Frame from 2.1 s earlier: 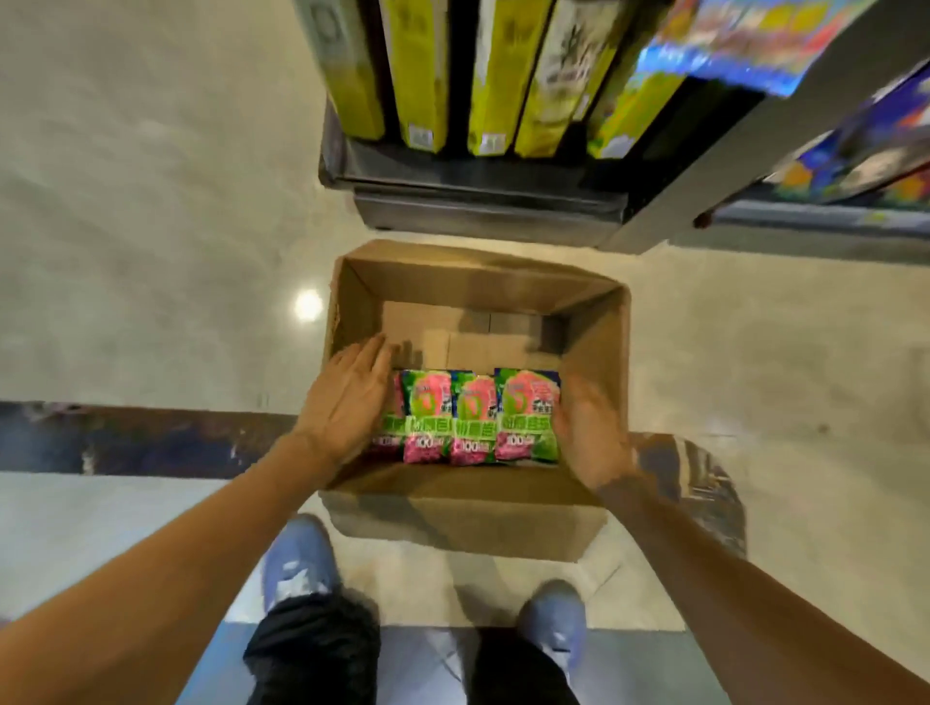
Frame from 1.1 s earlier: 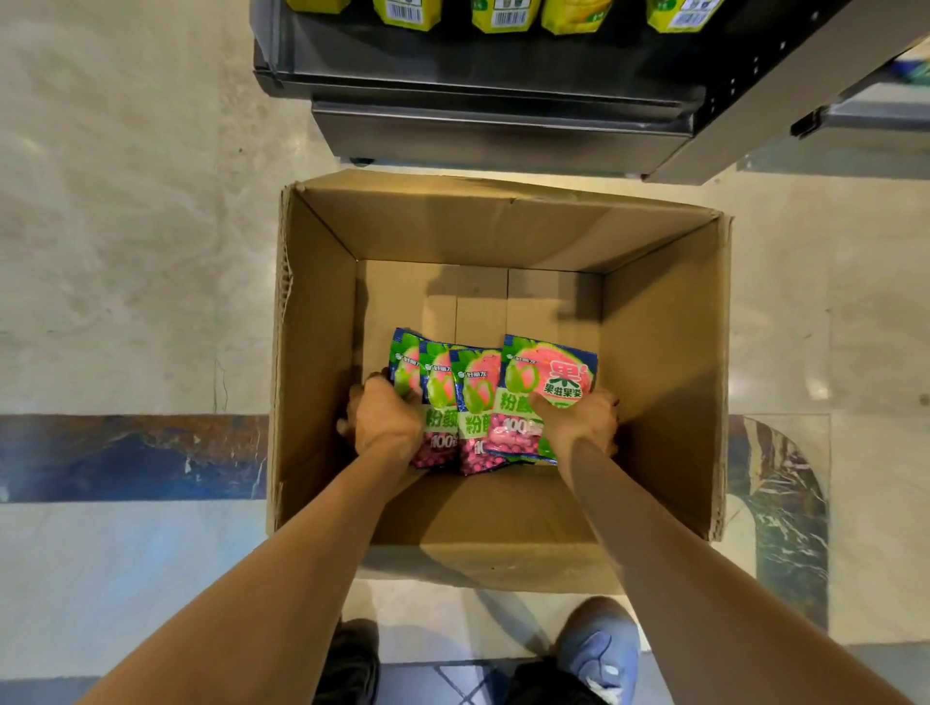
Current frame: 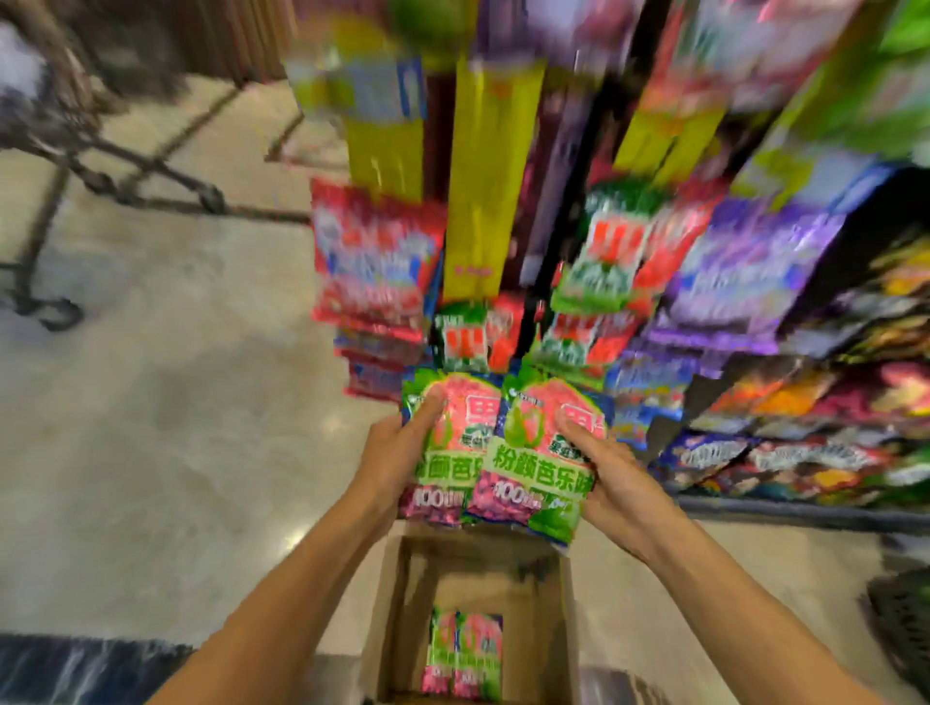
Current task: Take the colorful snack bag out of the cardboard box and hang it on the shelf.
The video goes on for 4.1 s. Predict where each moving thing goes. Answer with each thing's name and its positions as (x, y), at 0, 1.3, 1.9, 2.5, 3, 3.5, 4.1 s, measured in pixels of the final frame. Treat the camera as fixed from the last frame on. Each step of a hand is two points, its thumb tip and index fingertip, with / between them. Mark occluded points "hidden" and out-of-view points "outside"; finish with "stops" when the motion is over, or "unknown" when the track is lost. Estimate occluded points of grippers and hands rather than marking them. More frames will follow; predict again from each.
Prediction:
pink and green snack bag: (539, 455) outside outside outside outside outside outside

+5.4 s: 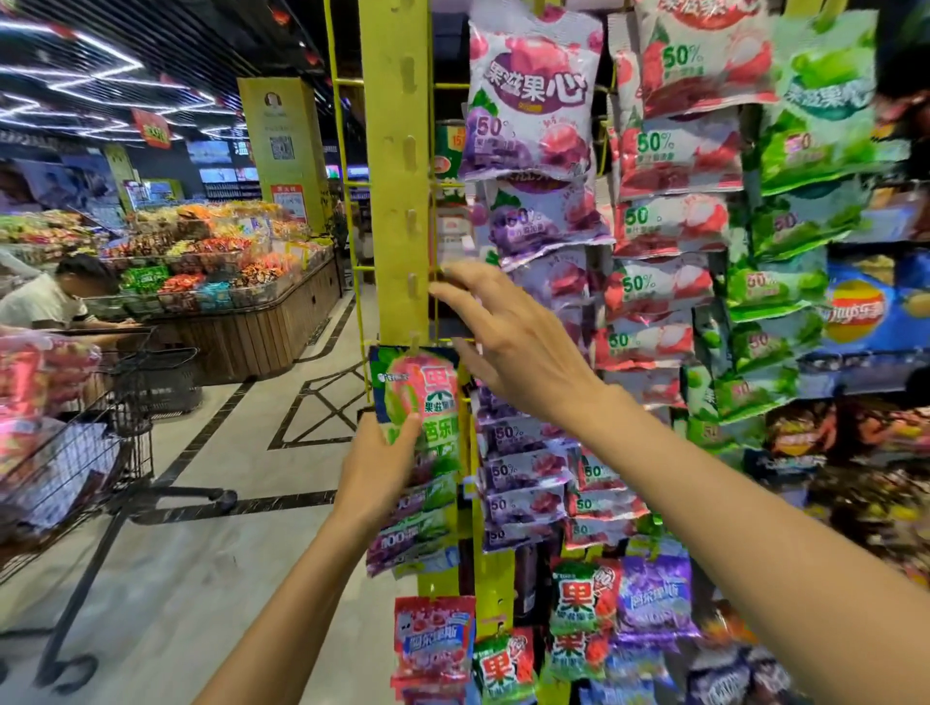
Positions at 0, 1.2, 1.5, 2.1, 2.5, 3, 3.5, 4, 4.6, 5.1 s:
pink and green snack bag: (418, 411) hidden hidden hidden hidden hidden (412, 433) stops
pink and green snack bag: hidden outside outside outside outside outside outside (475, 602) (290, 351) (293, 317)
pink and green snack bag: hidden outside outside outside outside outside (579, 673) (592, 535) (449, 359) (418, 333)
left hand: (418, 404)/(416, 424) outside outside outside outside outside (469, 635)/(489, 651) (414, 486)/(425, 505) (269, 265)/(248, 321) (282, 245)/(279, 283)
right hand: (467, 338)/(448, 285) outside outside outside outside outside (563, 636)/(552, 628) (565, 466)/(571, 475) (465, 277)/(485, 330) (445, 279)/(454, 303)

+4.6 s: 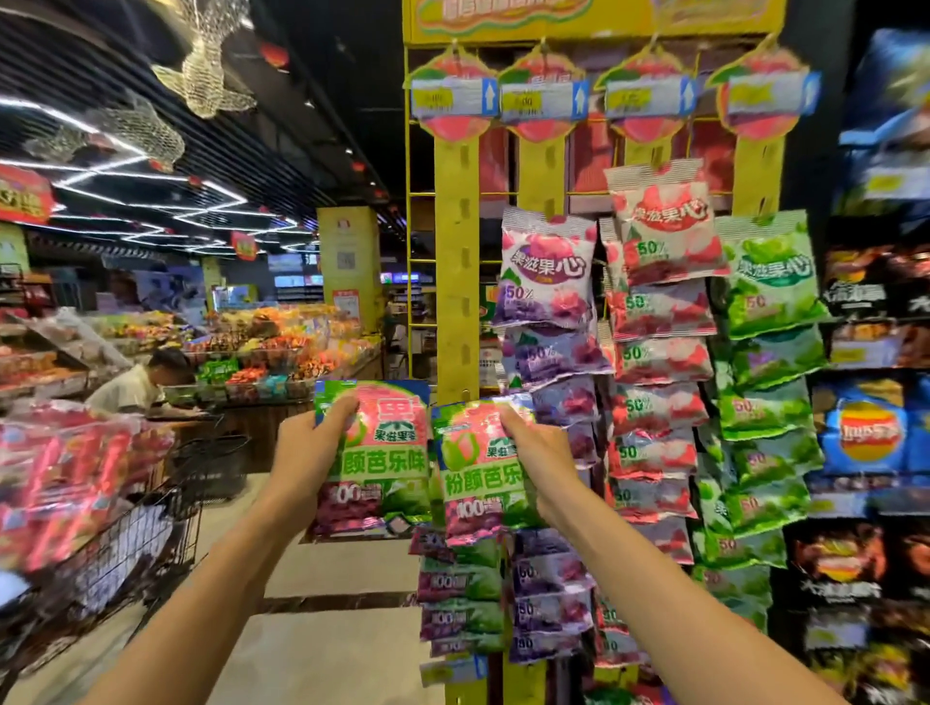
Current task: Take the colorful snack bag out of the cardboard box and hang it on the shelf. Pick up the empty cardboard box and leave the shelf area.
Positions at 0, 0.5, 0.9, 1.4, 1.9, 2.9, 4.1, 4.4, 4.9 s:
pink and green snack bag: (373, 459) (370, 431) (387, 431) (449, 389) (446, 407) (455, 415) hidden hidden hidden
pink and green snack bag: (484, 468) (460, 444) (464, 464) (439, 480) (439, 480) (439, 480) hidden hidden hidden
left hand: (357, 392)/(340, 434) (364, 375)/(358, 401) (380, 378)/(378, 407) (440, 335)/(427, 364) (442, 357)/(427, 380) (449, 358)/(419, 395) outside outside outside
right hand: (498, 401)/(513, 443) (483, 398)/(490, 418) (481, 411)/(492, 457) (515, 363)/(523, 390) (468, 326)/(446, 283) (479, 339)/(456, 295) outside outside outside

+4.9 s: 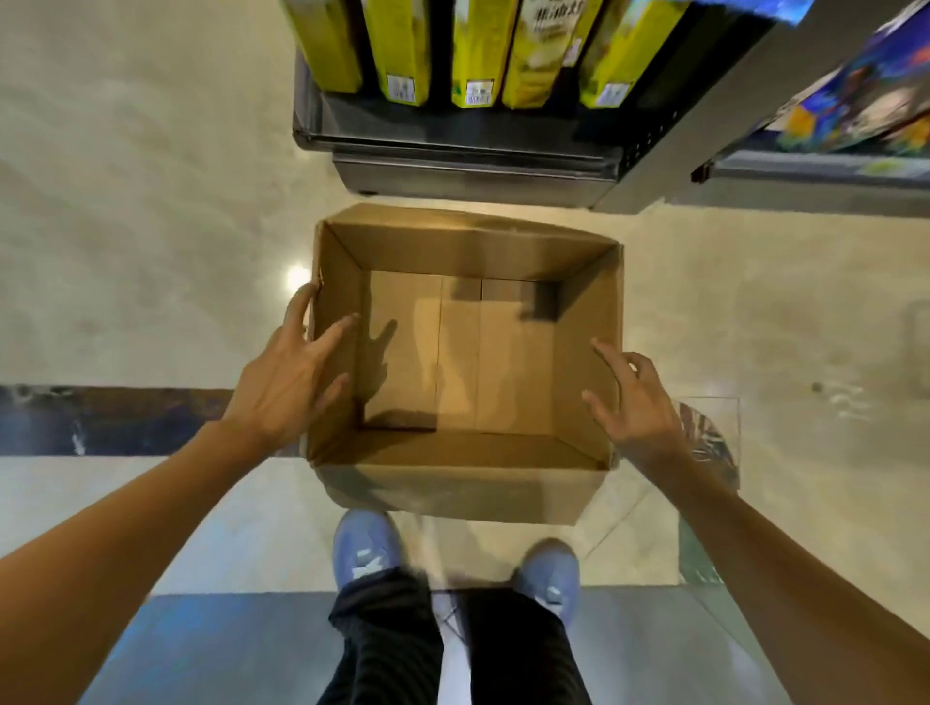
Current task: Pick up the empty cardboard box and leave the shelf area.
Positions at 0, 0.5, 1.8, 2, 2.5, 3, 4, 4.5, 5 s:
left hand: (346, 378)/(349, 316) (336, 375)/(327, 321) unknown
right hand: (587, 390)/(599, 336) (591, 408)/(596, 338) unknown

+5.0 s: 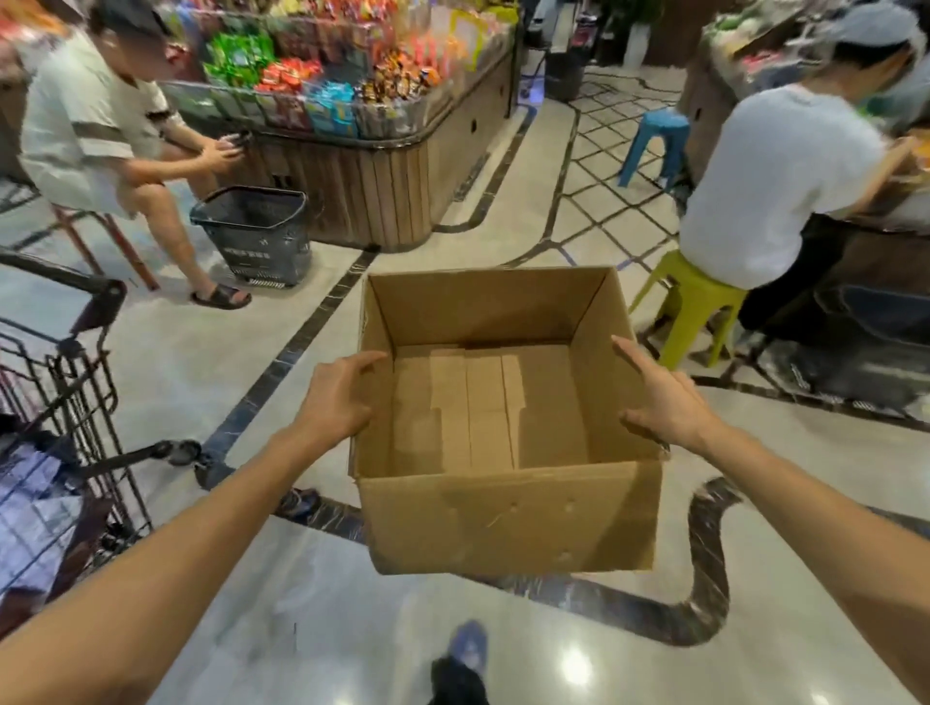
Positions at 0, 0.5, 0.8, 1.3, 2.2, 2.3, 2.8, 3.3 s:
open cardboard box: (504, 417) (452, 245) (401, 209) (326, 179) (132, 173) (114, 173) (55, 213) (66, 301)
left hand: (367, 415)/(381, 355) (364, 260)/(356, 227) (334, 226)/(317, 204) (282, 205)/(255, 190) (112, 202)/(75, 198) (98, 202)/(61, 199) (47, 238)/(17, 241) (73, 327)/(44, 333)
right hand: (621, 414)/(616, 333) (521, 228)/(505, 179) (452, 189)/(428, 153) (353, 156)/(316, 128) (145, 149)/(98, 132) (124, 150)/(77, 134) (58, 193)/(10, 186) (65, 278)/(24, 279)

